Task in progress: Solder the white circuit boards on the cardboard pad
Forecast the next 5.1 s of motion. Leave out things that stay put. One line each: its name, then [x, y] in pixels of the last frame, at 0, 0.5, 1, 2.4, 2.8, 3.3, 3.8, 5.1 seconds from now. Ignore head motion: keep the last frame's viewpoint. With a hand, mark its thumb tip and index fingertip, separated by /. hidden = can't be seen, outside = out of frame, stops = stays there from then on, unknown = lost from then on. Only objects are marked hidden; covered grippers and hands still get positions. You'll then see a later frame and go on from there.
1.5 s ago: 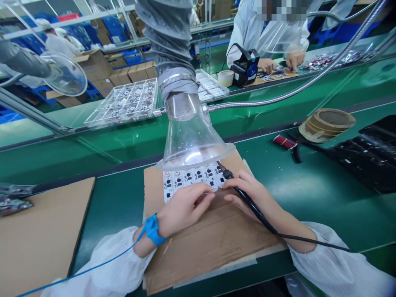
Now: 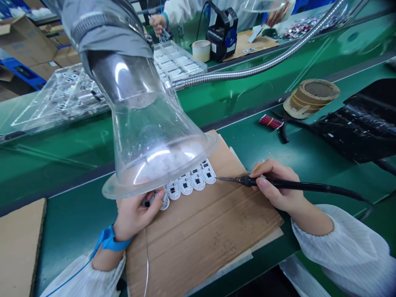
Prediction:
black soldering iron: [272, 183] [273, 183] [271, 183] [264, 187] [270, 184] [260, 196] [258, 196] [254, 196]
thin silver solder wire: [147, 239] [146, 240] [146, 240] [146, 240] [139, 242] stops
left hand: [160, 192]/[158, 197] [162, 191]/[163, 193] [162, 192]/[162, 194] [163, 190]/[164, 194] [150, 191]/[149, 194] [157, 192]/[157, 195] stops
right hand: [256, 178]/[254, 179] [255, 178]/[253, 178] [254, 180]/[252, 179] [246, 183]/[244, 181] [253, 178]/[250, 177] [242, 188]/[241, 189] [240, 190]/[239, 191] [235, 190]/[235, 190]

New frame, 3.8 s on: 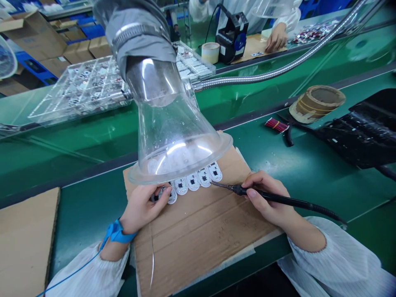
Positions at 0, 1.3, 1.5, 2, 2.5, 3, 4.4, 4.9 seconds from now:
black soldering iron: [264, 195] [260, 195] [260, 195] [264, 193] [266, 192] [252, 199] [246, 200] [242, 201]
right hand: [246, 188]/[245, 189] [242, 189]/[241, 188] [241, 188]/[241, 188] [248, 187]/[246, 186] [252, 185]/[249, 186] [236, 192]/[235, 191] [229, 197]/[228, 191] [225, 200]/[224, 194]

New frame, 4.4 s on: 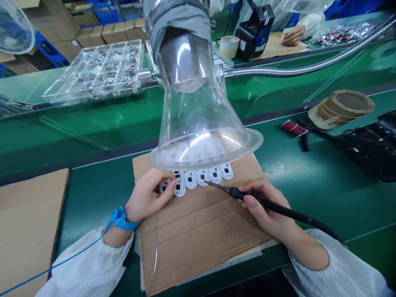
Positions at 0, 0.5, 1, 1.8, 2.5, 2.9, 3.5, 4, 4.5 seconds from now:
black soldering iron: [260, 201] [257, 202] [261, 202] [249, 201] [246, 202] [244, 202] [243, 202] [243, 205] [234, 211]
thin silver solder wire: [155, 223] [156, 223] [155, 223] [142, 225] [144, 225] [144, 226] [144, 226] stops
left hand: [172, 179]/[173, 183] [173, 179]/[173, 183] [171, 179]/[173, 182] [161, 183]/[160, 184] [163, 183]/[162, 184] [162, 182]/[163, 184] [162, 183]/[162, 185] [157, 182]/[156, 186] [158, 184]/[155, 186]
right hand: [241, 197]/[240, 191] [237, 199]/[236, 193] [243, 196]/[242, 192] [232, 194]/[231, 192] [230, 194]/[228, 192] [227, 196]/[225, 193] [224, 197]/[223, 193] [226, 199]/[225, 193] [216, 203]/[215, 200]

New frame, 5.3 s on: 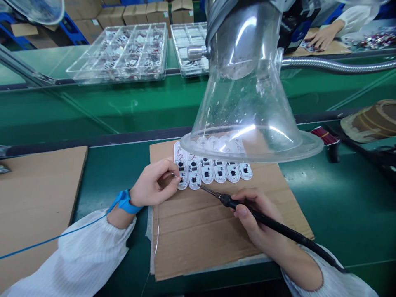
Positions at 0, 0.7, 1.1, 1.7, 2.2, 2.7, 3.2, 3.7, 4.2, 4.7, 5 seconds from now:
black soldering iron: [254, 214] [248, 214] [246, 215] [264, 208] [267, 211] [241, 213] [238, 212] [236, 211] [234, 209] [232, 210] [229, 212]
thin silver solder wire: [158, 216] [158, 217] [158, 217] [158, 215] [156, 206] [143, 215] stops
left hand: [178, 177]/[176, 179] [178, 178]/[176, 181] [177, 178]/[176, 181] [171, 171]/[175, 175] [170, 164]/[172, 165] [163, 174]/[162, 176] [166, 177]/[165, 178] [165, 178]/[164, 179] stops
right hand: [234, 203]/[234, 200] [230, 210]/[229, 201] [227, 215]/[226, 201] [248, 196]/[245, 194] [253, 198]/[249, 195] [224, 203]/[222, 200] [220, 201]/[219, 199] [218, 202]/[217, 198] [216, 205]/[216, 197] [213, 208]/[213, 197] [212, 211]/[213, 198]

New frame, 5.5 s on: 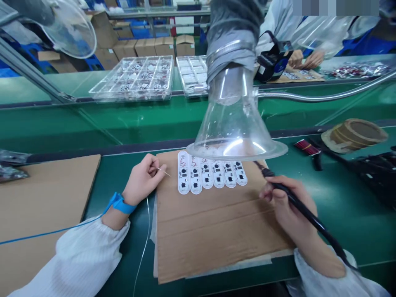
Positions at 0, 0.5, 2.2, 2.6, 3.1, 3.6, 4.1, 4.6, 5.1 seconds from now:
black soldering iron: [290, 196] [304, 209] [346, 198] [273, 193] [271, 191] [270, 190] [268, 188] [261, 186] [256, 180]
thin silver solder wire: [148, 205] [135, 228] hidden [140, 220] [166, 173] [164, 173] [169, 175] [188, 182] [189, 182]
row of white circuit boards: [212, 169] [211, 172] [179, 120] stops
brown cardboard pad: [222, 208] [225, 214] [228, 214] [231, 226] [218, 201] [217, 206] [228, 219] [223, 208] [225, 210]
left hand: [164, 166]/[156, 169] [157, 171]/[154, 175] [160, 170]/[158, 172] [164, 171]/[161, 177] [176, 157]/[176, 167] [173, 155]/[171, 168] [174, 158]/[169, 169] [201, 164]/[196, 176] [201, 167]/[196, 179]
right hand: [270, 189]/[266, 180] [285, 204]/[286, 192] [334, 191]/[311, 177] [259, 186]/[247, 177] unknown

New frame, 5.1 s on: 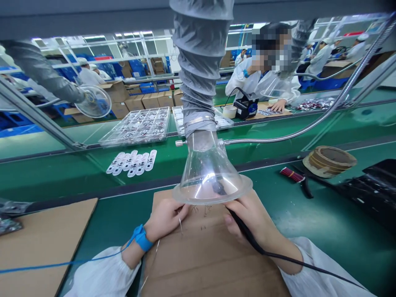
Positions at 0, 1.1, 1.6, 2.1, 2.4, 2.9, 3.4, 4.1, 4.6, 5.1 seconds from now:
black soldering iron: [236, 216] [233, 215] [234, 215] [232, 213] [232, 214] [231, 213] [231, 213] [232, 214] [247, 218] [252, 217]
left hand: [191, 204]/[187, 217] [191, 203]/[191, 211] [190, 203]/[189, 212] [191, 204]/[188, 214] [191, 203]/[189, 213] [191, 204]/[190, 212] [192, 204]/[191, 212] [192, 204]/[190, 212] [188, 203]/[179, 216] [189, 204]/[176, 216]
right hand: [226, 212]/[214, 201] [219, 206]/[209, 192] [221, 209]/[211, 192] [219, 205]/[208, 190] [220, 206]/[209, 192] [219, 206]/[210, 194] [220, 207]/[210, 194] [220, 210]/[211, 196] [232, 209]/[225, 204] [235, 204]/[231, 203]

